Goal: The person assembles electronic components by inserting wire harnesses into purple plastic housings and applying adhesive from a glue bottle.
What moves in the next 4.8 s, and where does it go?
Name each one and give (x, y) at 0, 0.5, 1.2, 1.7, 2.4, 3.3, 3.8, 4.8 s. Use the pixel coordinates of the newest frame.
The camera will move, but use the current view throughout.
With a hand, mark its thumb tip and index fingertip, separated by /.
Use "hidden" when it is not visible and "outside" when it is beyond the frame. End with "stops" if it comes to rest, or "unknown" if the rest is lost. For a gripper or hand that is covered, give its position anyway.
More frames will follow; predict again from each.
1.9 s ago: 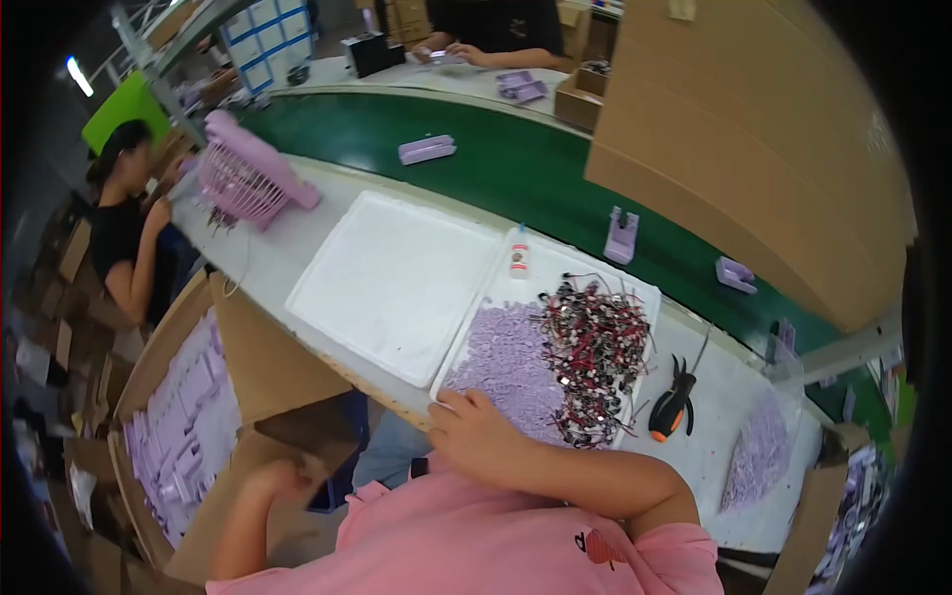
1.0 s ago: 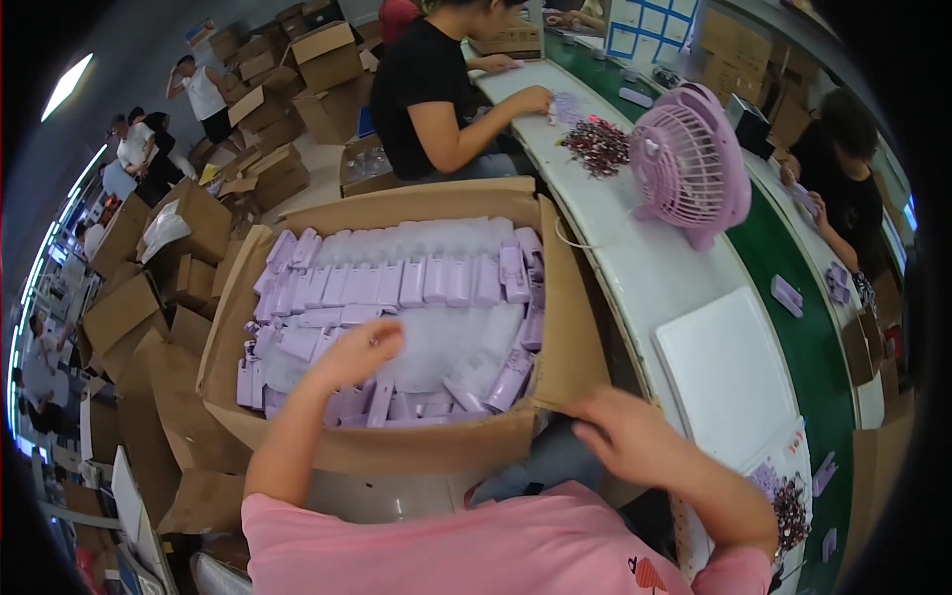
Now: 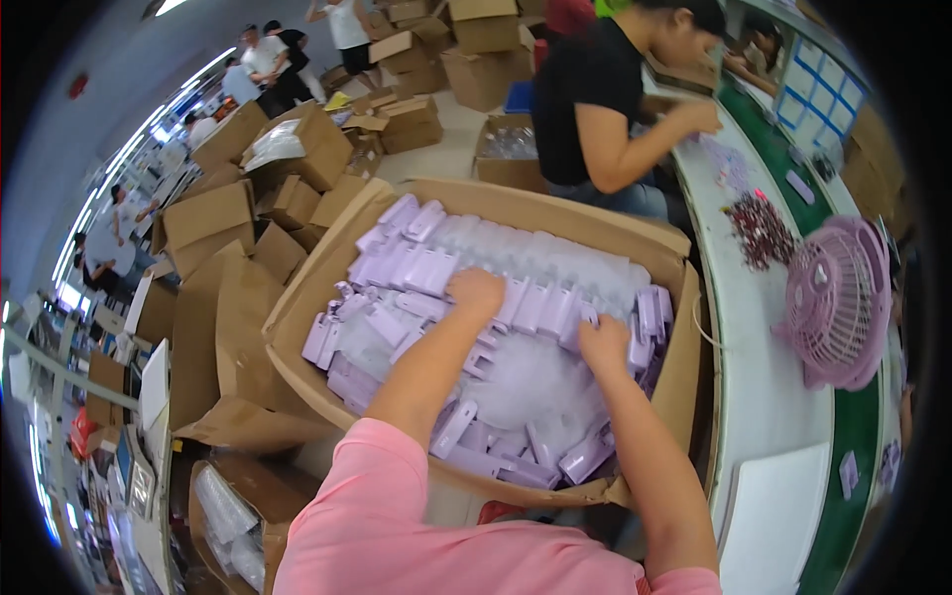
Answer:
row of purple plastic housings: (538, 308) (530, 309) (522, 308) (514, 311) (532, 315) (768, 520) (774, 529) (774, 529)
left hand: (500, 280)/(468, 276) (490, 277)/(461, 271) (497, 279)/(462, 271) (474, 280)/(483, 287) (484, 277)/(499, 284) (794, 480)/(801, 430) (553, 513)/(559, 488) (375, 340)/(385, 314)
right hand: (585, 323)/(592, 326) (590, 298)/(580, 310) (575, 299)/(576, 311) (561, 298)/(591, 304) (593, 307)/(602, 298) (769, 556)/(795, 562) (698, 480)/(729, 452) (476, 368)/(481, 317)

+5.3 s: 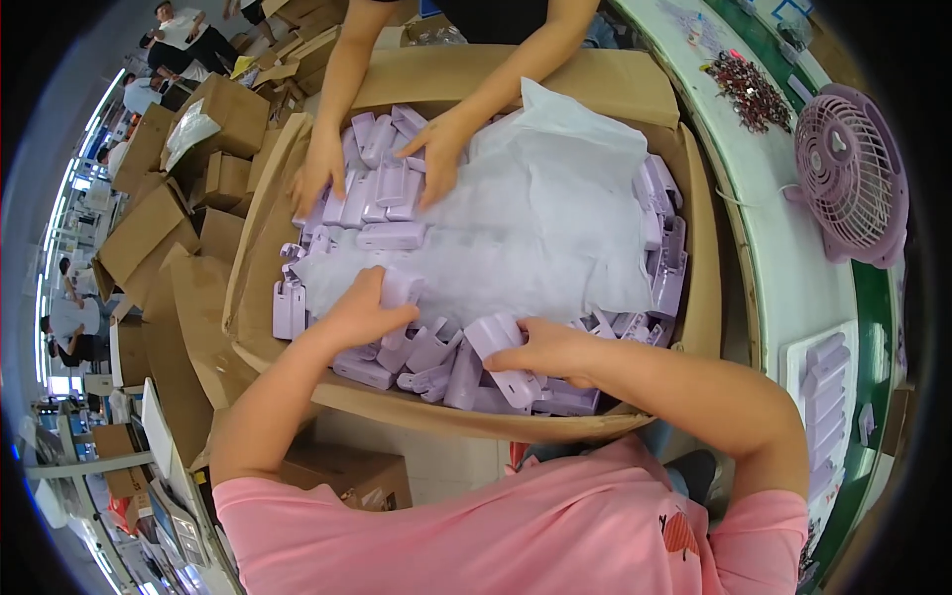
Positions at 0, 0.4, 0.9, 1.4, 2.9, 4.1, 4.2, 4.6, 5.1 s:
bunch of purple plastic housings: (454, 335) (440, 360) (454, 362) (460, 362) (819, 297) (835, 329) stops
left hand: (410, 313)/(383, 274) (391, 344)/(400, 329) (432, 391)/(422, 340) (472, 377)/(449, 321) (840, 318)/(835, 266) (825, 321)/(830, 284) (820, 399)/(839, 381) (842, 379)/(861, 384) (841, 385)/(856, 394)
right hand: (488, 369)/(505, 345) (491, 383)/(513, 340) (480, 388)/(485, 343) (466, 401)/(461, 335) (868, 369)/(851, 284) (834, 441)/(855, 405) (827, 477)/(849, 447) (784, 563)/(802, 546) (762, 582)/(780, 569)

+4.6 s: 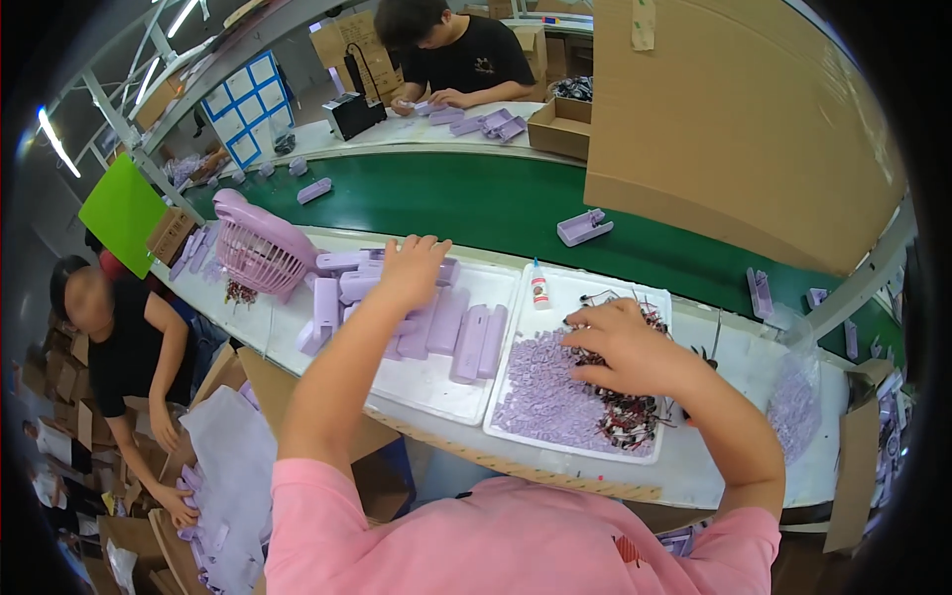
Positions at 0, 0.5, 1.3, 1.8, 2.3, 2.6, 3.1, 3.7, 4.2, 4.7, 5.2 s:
purple plastic housing: (434, 271) (423, 271) (493, 408) (498, 407) (494, 402) (490, 395) (504, 398) (754, 516) hidden hidden hidden
left hand: (425, 277)/(444, 244) (418, 285)/(433, 262) (467, 415)/(458, 339) (469, 376)/(506, 378) (465, 374)/(506, 371) (464, 376)/(503, 367) (482, 380)/(509, 367) (466, 345)/(456, 299) (476, 360)/(458, 330) (487, 386)/(513, 314) (492, 412)/(475, 301)
right hand: (579, 376)/(569, 345) (587, 414)/(580, 384) (515, 420)/(494, 407) (572, 381)/(580, 374) (530, 339)/(533, 341) (526, 342)/(530, 339) (542, 366)/(537, 350) (756, 505)/(748, 502) (674, 556)/(669, 565) (599, 490)/(588, 476) (550, 418)/(543, 395)

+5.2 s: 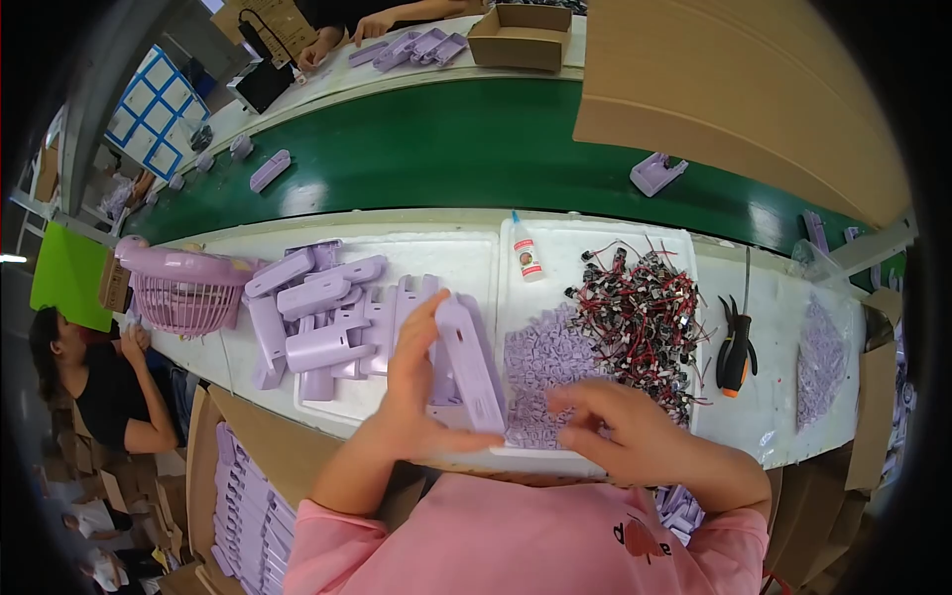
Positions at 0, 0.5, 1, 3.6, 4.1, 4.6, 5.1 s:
purple plastic housing: (470, 366) (501, 415) (506, 421) hidden hidden hidden hidden
purple plastic housing: (445, 372) (445, 372) (445, 372) (624, 419) hidden hidden hidden
purple plastic housing: hidden hidden hidden hidden hidden (460, 383) (494, 415)
left hand: (495, 443)/(442, 314) (530, 506)/(422, 389) (499, 460)/(448, 345) (474, 387)/(460, 371) (435, 317)/(405, 266) (461, 389)/(421, 312) (469, 442)/(453, 338)
right hand: (568, 434)/(555, 405) (527, 429)/(529, 427) (531, 428)/(532, 411) (609, 436)/(601, 417) (742, 512)/(746, 507) (597, 478)/(591, 452) (533, 432)/(514, 438)

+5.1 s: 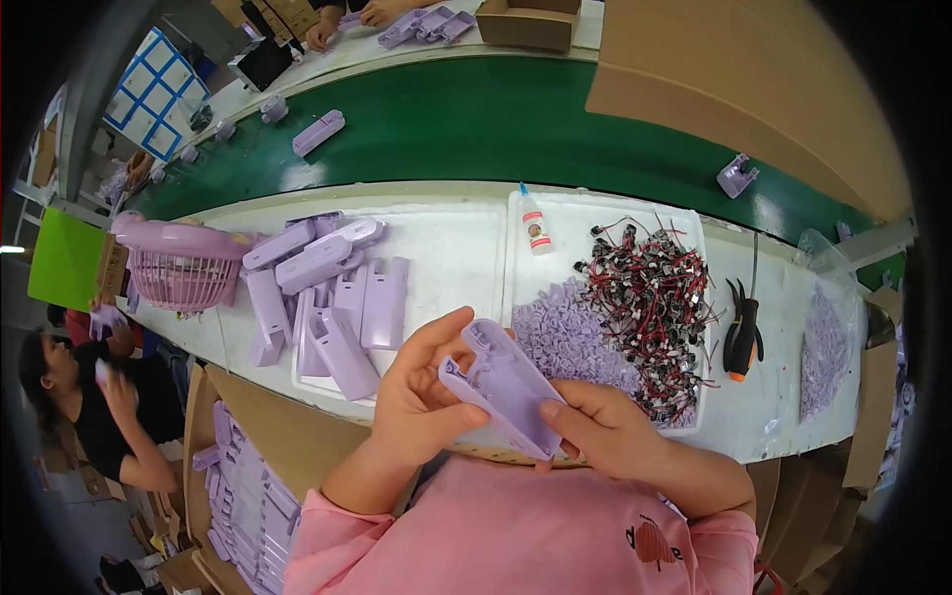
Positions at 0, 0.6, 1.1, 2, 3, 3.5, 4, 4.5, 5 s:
purple plastic housing: (503, 390) (686, 483) hidden hidden hidden hidden hidden hidden hidden
purple plastic housing: (344, 353) (337, 337) (329, 362) (530, 433) hidden hidden hidden hidden hidden
purple plastic housing: (384, 303) (384, 303) (384, 303) (384, 303) (443, 363) (461, 404) (510, 418) (563, 397) (498, 386)
purple plastic housing: (314, 262) (314, 262) (314, 262) (314, 262) (314, 262) (314, 262) (314, 262) (328, 261) (345, 291)
left hand: (479, 417)/(462, 308) (383, 346)/(329, 306) (329, 366)/(284, 323) (470, 416)/(440, 330) (448, 378)/(406, 302) (438, 433)/(425, 330) (499, 465)/(468, 359) (333, 278)/(316, 245) (340, 302)/(330, 283)
right hand: (543, 409)/(522, 416) (707, 483)/(691, 472) (699, 512)/(703, 521) (577, 435)/(553, 400) (597, 453)/(591, 441) (502, 433)/(507, 433) (516, 427)/(519, 426) (578, 407)/(568, 404) (522, 399)/(515, 360)

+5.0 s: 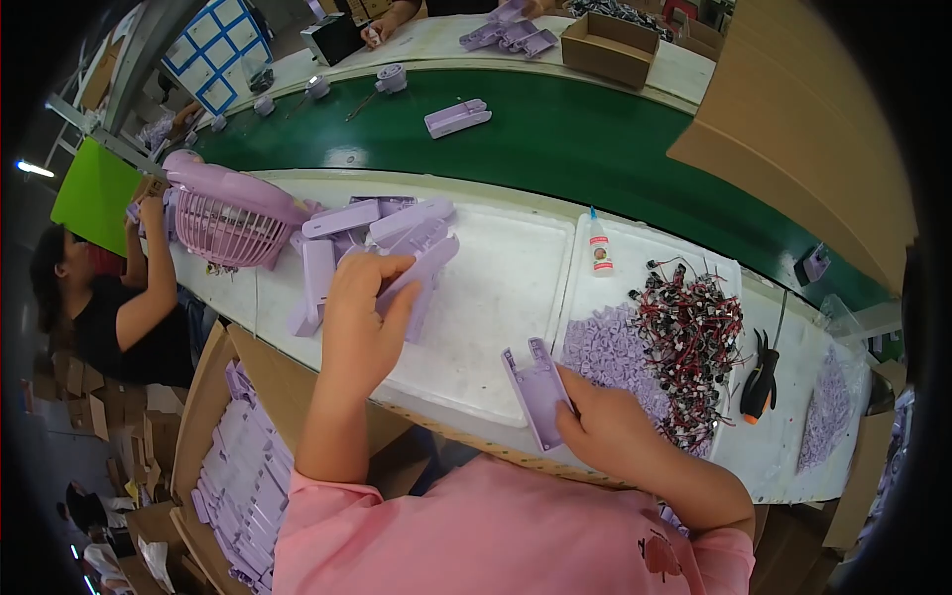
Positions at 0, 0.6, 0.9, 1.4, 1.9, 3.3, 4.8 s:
purple plastic housing: (538, 394) (533, 396) (537, 386) (545, 408) (528, 400) (524, 368) (524, 368)
purple plastic housing: (415, 277) (444, 294) (466, 304) (458, 336) stops
bunch of purple plastic housings: hidden hidden hidden hidden hidden (402, 140) (434, 143)
left hand: (409, 286)/(404, 265) (440, 330)/(433, 305) (466, 344)/(468, 319) (540, 430)/(546, 367) (517, 392)/(531, 362) (394, 112)/(364, 117) (439, 118)/(438, 128)
right hand: (563, 409)/(560, 371) (554, 412)/(556, 368) (557, 406)/(561, 362) (568, 422)/(568, 383) (583, 329)/(592, 327) (457, 184)/(476, 163) (429, 144)/(433, 117)

